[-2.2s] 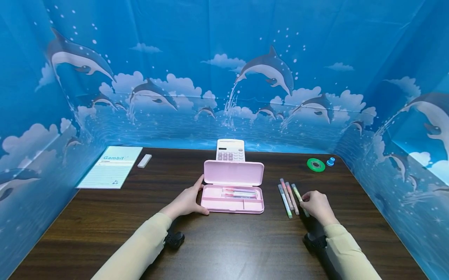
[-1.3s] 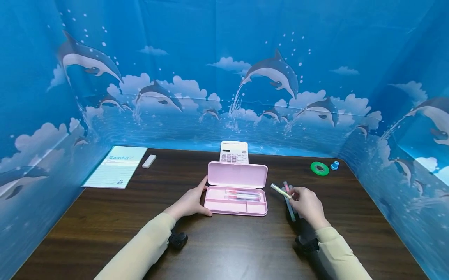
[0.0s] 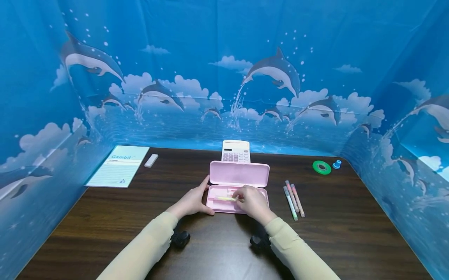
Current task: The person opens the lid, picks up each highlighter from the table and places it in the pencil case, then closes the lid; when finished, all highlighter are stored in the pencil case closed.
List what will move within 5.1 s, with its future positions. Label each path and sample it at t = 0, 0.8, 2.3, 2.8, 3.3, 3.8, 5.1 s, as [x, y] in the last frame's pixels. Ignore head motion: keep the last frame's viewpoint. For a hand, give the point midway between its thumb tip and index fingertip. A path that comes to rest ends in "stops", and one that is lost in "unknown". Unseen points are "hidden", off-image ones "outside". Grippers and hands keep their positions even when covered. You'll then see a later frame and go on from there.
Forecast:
yellow highlighter: [230, 199] [230, 208] stops
orange-pink highlighter: [297, 200] [297, 200] [298, 200] [302, 198] [292, 194] [270, 193] [230, 205]
right hand: [230, 201] [236, 196] [295, 201] [300, 203] [292, 198] [270, 196] [231, 199]

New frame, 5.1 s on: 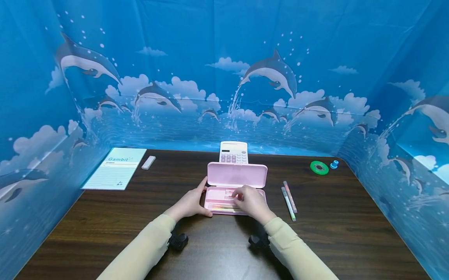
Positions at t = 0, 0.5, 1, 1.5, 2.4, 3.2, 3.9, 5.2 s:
pink highlighter with gray cap: [290, 197] [290, 197] [290, 197] [291, 197] [293, 195] [280, 193] [251, 196] [229, 203]
right hand: [228, 201] [249, 195] [273, 194] [287, 198] [293, 203] [282, 198] [255, 200] [233, 200]

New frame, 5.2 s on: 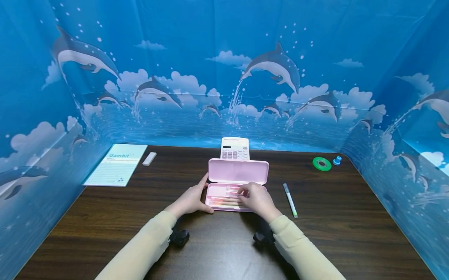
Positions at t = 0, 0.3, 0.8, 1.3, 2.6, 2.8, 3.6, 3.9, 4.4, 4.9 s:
green and white highlighter with gray cap: [290, 201] [290, 201] [290, 201] [290, 201] [293, 199] [292, 198] [276, 193] [263, 193] [245, 198] [235, 200]
right hand: [234, 197] [244, 194] [267, 194] [285, 198] [291, 204] [291, 204] [276, 197] [263, 197] [246, 201] [234, 201]

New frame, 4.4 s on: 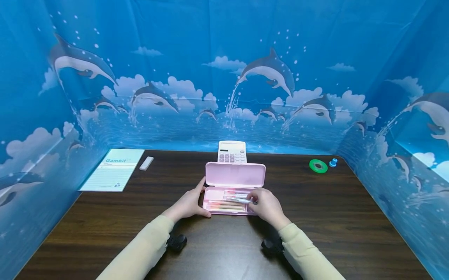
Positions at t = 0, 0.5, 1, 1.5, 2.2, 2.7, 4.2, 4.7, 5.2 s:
green and white highlighter with gray cap: [242, 201] [233, 203] [229, 207] [228, 207] [228, 207] [228, 207] [228, 207] hidden hidden
right hand: [243, 203] [232, 204] [226, 205] [243, 194] [258, 189] [257, 188] [259, 186] [256, 194] [255, 197]

